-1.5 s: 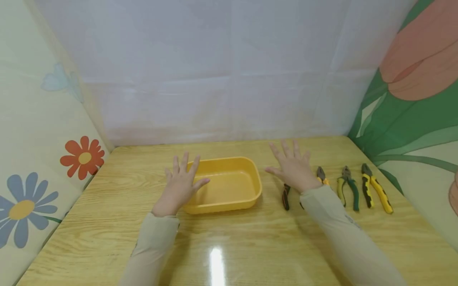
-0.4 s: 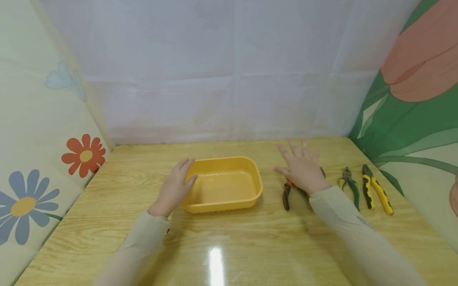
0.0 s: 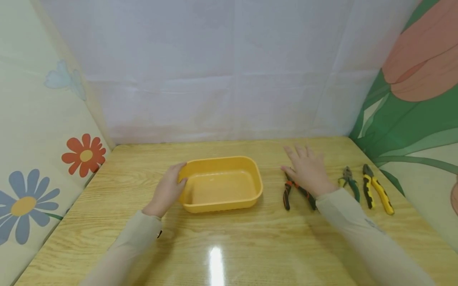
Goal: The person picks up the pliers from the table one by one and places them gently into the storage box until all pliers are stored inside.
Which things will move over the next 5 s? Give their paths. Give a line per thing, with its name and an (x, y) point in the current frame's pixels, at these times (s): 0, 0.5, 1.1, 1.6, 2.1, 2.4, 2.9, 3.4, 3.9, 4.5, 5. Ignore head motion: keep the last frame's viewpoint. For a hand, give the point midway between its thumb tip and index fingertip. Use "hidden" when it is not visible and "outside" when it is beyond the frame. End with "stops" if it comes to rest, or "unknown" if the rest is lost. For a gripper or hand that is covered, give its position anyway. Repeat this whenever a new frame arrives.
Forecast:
left hand: (188, 172) (181, 174) (180, 177) (180, 180) stops
right hand: (288, 157) (292, 158) (297, 161) (303, 164) (307, 165) (310, 167) (319, 170) (331, 174) (339, 176) (350, 175) (359, 176)

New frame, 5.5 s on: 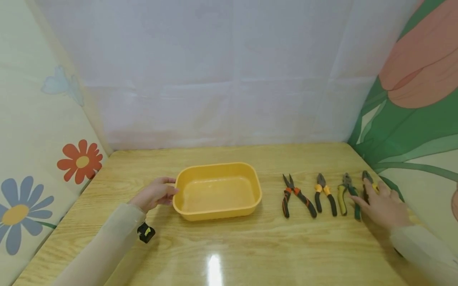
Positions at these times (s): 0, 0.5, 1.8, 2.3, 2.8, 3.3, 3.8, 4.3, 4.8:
yellow and black combination pliers: (369, 184) (369, 184) (370, 184) (373, 184) (375, 184) (373, 180) (365, 176) (358, 177) (352, 178)
right hand: (365, 187) (370, 189) (376, 192) unknown

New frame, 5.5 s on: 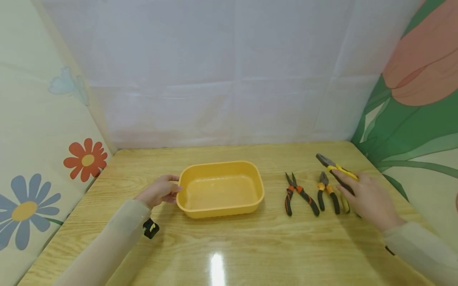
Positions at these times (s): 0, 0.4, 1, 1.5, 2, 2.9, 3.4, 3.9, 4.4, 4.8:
yellow and black combination pliers: (337, 172) (331, 170) (322, 170) (313, 169) (305, 169) (291, 170) (285, 170) (276, 172) (268, 173) (264, 173)
right hand: (342, 180) (335, 179) (327, 179) (319, 180) (310, 179) (296, 181) (289, 181) (281, 183) (274, 185) (270, 185)

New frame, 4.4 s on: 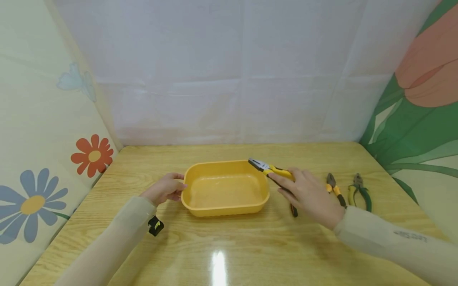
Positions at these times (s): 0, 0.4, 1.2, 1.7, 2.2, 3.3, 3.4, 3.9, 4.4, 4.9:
yellow and black combination pliers: (273, 173) (270, 173) (258, 173) (247, 174) (238, 177) (223, 176) (222, 177) (217, 179) (215, 183) (213, 186)
right hand: (279, 185) (275, 185) (262, 185) (253, 186) (244, 188) (228, 187) (227, 187) (221, 189) (218, 191) (217, 193)

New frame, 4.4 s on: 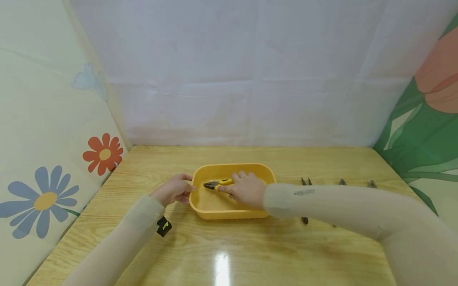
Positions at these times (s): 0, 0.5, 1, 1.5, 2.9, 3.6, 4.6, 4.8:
right hand: (226, 194) (225, 195) (230, 202) (238, 199) (268, 187) (283, 187) (303, 190) (307, 191)

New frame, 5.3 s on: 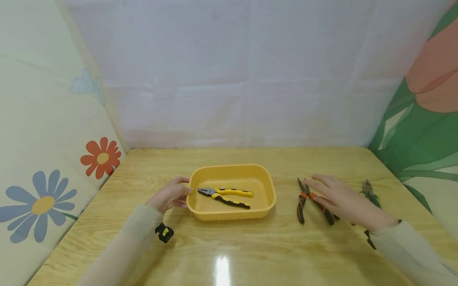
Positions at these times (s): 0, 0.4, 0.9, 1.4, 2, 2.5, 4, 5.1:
right hand: (314, 192) (323, 192) (340, 192) (354, 193) (363, 195) (370, 196) (367, 204) (371, 204)

